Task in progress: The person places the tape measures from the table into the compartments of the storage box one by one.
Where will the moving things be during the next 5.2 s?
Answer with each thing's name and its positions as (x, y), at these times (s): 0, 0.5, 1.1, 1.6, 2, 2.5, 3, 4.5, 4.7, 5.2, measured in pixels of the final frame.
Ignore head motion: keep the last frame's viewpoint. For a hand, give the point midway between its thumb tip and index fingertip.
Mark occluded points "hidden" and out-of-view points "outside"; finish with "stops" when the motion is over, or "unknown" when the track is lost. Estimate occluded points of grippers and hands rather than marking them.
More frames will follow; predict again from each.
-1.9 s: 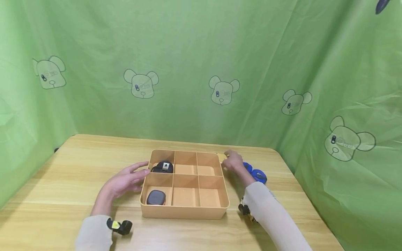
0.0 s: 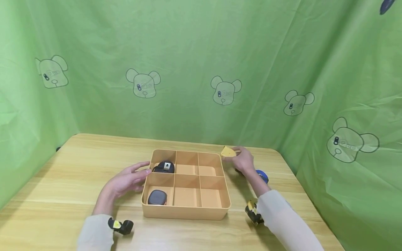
small yellow tape measure: (229, 152) (229, 151) (226, 149) (219, 150) (213, 152) (206, 155) (199, 156) (188, 160) stops
right hand: (237, 153) (237, 152) (235, 150) (228, 152) (222, 154) (214, 156) (207, 157) (197, 161) stops

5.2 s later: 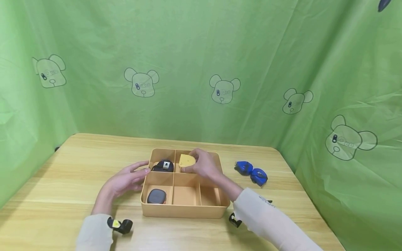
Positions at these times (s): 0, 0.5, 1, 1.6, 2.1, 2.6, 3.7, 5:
small yellow tape measure: (187, 160) (188, 161) (187, 162) (187, 163) (187, 163) (186, 168) stops
right hand: (195, 162) (196, 162) (196, 163) (196, 163) (196, 162) (195, 162) (198, 161) (222, 156)

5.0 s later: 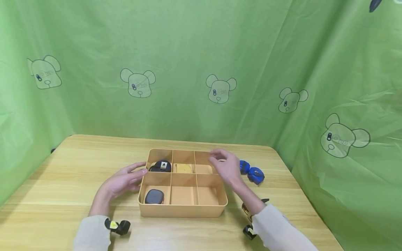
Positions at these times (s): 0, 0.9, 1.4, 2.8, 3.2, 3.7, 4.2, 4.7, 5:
large yellow and black tape measure: (248, 210) (248, 210) (248, 210) (254, 208) (254, 207) (254, 207) (252, 205) (247, 196) (243, 189)
right hand: (219, 155) (237, 161) (244, 166) (257, 195) (260, 201) (263, 205) (260, 203) (255, 194) (250, 188)

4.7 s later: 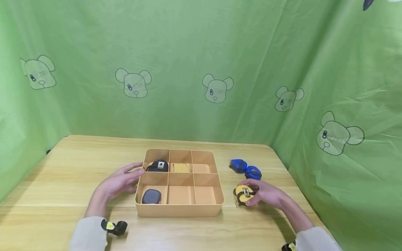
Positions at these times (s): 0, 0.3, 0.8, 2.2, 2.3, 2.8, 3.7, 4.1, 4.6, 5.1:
large yellow and black tape measure: (244, 195) (240, 188) (238, 187) (238, 186) (238, 186) (237, 186) (237, 185) (238, 182) (238, 177) (237, 172)
right hand: (252, 193) (247, 187) (245, 185) (244, 187) (244, 187) (244, 186) (243, 184) (244, 182) (243, 177) (243, 171)

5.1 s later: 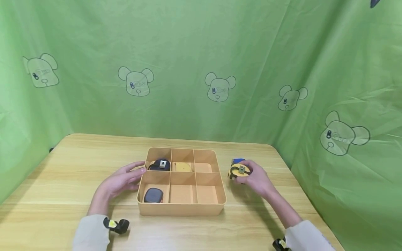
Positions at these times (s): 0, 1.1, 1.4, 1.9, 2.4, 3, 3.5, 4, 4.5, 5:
large yellow and black tape measure: (239, 172) (230, 163) (226, 162) (217, 164) (210, 166) (201, 171) (192, 176) (186, 179) (183, 182) (182, 184)
right hand: (245, 171) (237, 163) (233, 162) (224, 164) (218, 167) (207, 172) (198, 176) (193, 180) (190, 183) (189, 186)

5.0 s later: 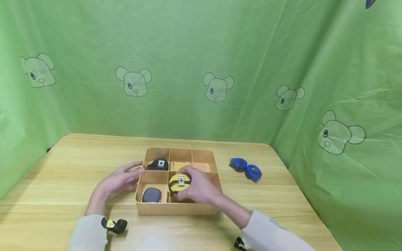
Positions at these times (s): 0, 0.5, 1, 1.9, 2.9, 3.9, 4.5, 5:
large yellow and black tape measure: (180, 184) (179, 186) (179, 188) (179, 189) (180, 195) stops
right hand: (187, 186) (187, 187) (188, 189) (188, 188) (188, 182) (190, 187) (189, 185) (191, 179)

